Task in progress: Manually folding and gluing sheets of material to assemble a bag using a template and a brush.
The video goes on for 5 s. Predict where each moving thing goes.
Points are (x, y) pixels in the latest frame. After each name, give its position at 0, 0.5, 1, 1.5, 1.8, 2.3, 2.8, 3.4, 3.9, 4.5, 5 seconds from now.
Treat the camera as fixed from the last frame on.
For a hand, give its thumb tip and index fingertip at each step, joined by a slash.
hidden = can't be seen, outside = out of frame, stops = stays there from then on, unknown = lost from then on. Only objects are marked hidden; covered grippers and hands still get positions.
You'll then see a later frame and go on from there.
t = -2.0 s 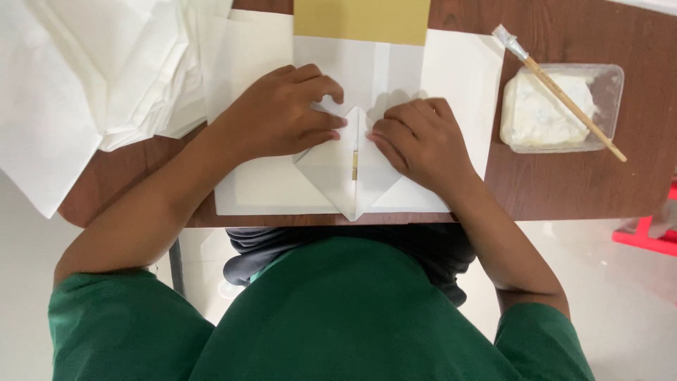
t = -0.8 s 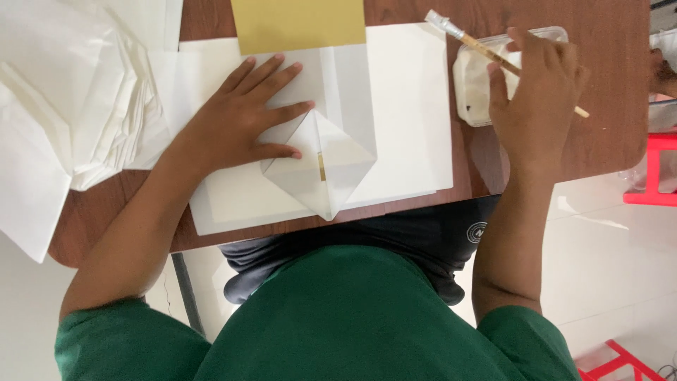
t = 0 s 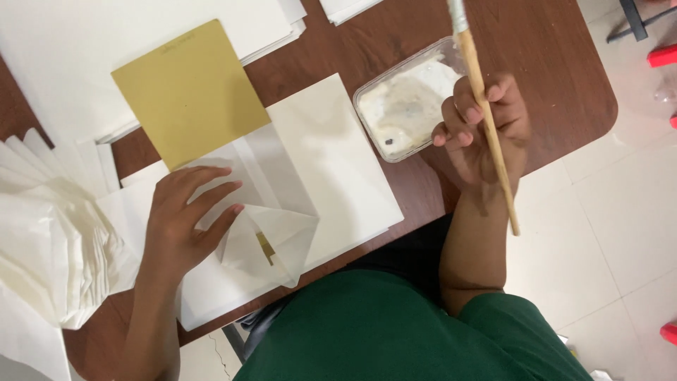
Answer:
wooden-handled glue brush: (486, 109) (464, 92) (382, 129) (335, 271) (336, 272) (339, 265) (339, 256) (357, 236) (370, 216) (374, 206) (371, 195)
left hand: (239, 206)/(240, 188) (245, 215)/(239, 210) (238, 232)/(239, 200) (250, 245)/(243, 186) stops
right hand: (477, 126)/(492, 97) (463, 81)/(449, 94) (373, 118)/(373, 136) (302, 263)/(308, 244) (299, 261)/(305, 243) (298, 257)/(302, 243) (299, 252)/(301, 236) (311, 238)/(311, 223) (318, 223)/(317, 210) (306, 216)/(316, 210) (311, 206)/(312, 202)

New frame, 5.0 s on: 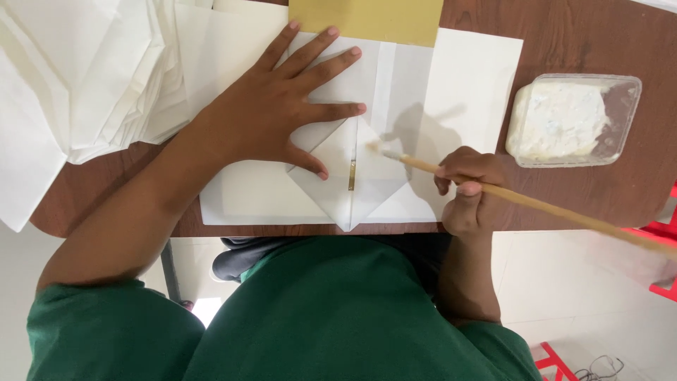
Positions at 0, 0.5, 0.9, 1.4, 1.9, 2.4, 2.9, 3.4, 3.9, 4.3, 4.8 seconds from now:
wooden-handled glue brush: (520, 200) (506, 192) (473, 185) (519, 139) (538, 123) (524, 117) (572, 117) stops
left hand: (326, 177)/(366, 108) (370, 197)/(402, 126) (455, 169)/(462, 181) (570, 111)/(562, 130) (581, 70)/(583, 90) (544, 87)/(547, 77) (361, 100)/(357, 100) (334, 147)/(324, 150) (327, 151)/(315, 148) (336, 143)/(325, 139) (324, 148)/(319, 147)
right hand: (469, 182)/(439, 170) (476, 178)/(462, 168) (499, 191)/(487, 178) (614, 176)/(619, 180) (623, 168)/(629, 166) (621, 166)/(640, 167) (563, 192)/(570, 194) (388, 154)/(396, 134) (390, 152)/(395, 150) (384, 152)/(392, 146) (395, 148)/(394, 146)

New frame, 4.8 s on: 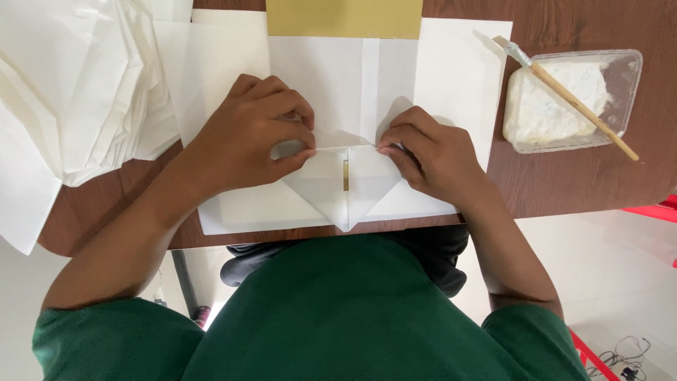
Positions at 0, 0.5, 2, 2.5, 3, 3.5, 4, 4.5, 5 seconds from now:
left hand: (313, 150)/(307, 151) (314, 153)/(310, 151) (311, 158)/(320, 154) (323, 158)/(320, 157) (323, 160)/(322, 156) (341, 155)/(318, 156) (356, 183)/(320, 153) (332, 157)/(315, 149) (335, 155)/(328, 154)
right hand: (385, 145)/(383, 143) (392, 143)/(381, 147) (356, 173)/(353, 179) (352, 186)/(359, 185) (367, 154)/(358, 143) (367, 159)/(357, 144) (359, 171)/(356, 146) (349, 183)/(354, 147) (350, 178)/(355, 169)

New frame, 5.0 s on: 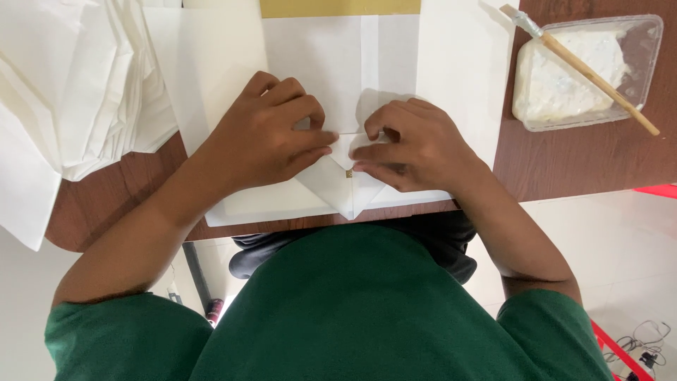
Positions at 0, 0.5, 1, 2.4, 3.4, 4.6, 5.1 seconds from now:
folded white paper bag: (344, 107) (343, 105) (343, 109) (347, 124) (349, 113) (353, 121) (353, 120)
left hand: (334, 140)/(326, 140) (340, 148)/(324, 139) (334, 158)/(333, 140) (307, 197)/(323, 192) (321, 191)/(326, 192) (347, 203)/(344, 206) (335, 191)/(331, 194)
right hand: (350, 163)/(354, 154) (355, 172)/(355, 172) (364, 145)/(388, 133) (344, 225)/(351, 217) (386, 184)/(380, 191) (380, 193)/(377, 197) (378, 182)/(377, 184)

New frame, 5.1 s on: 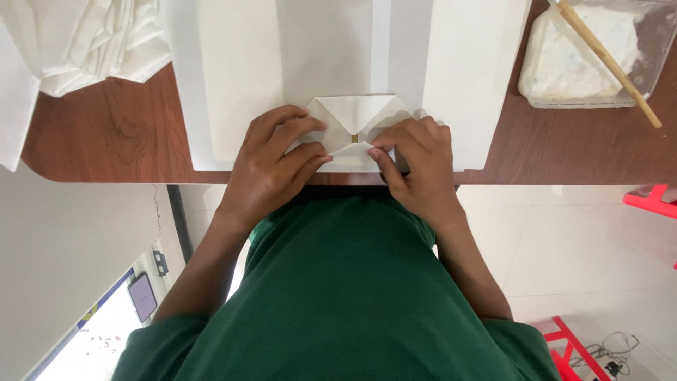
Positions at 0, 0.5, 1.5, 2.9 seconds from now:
left hand: (327, 150)/(323, 152) (337, 140)/(322, 148) (337, 135)/(352, 124) (342, 137)/(354, 120)
right hand: (371, 145)/(371, 147) (367, 134)/(371, 135) (367, 130)/(384, 128) (372, 152)/(366, 131)

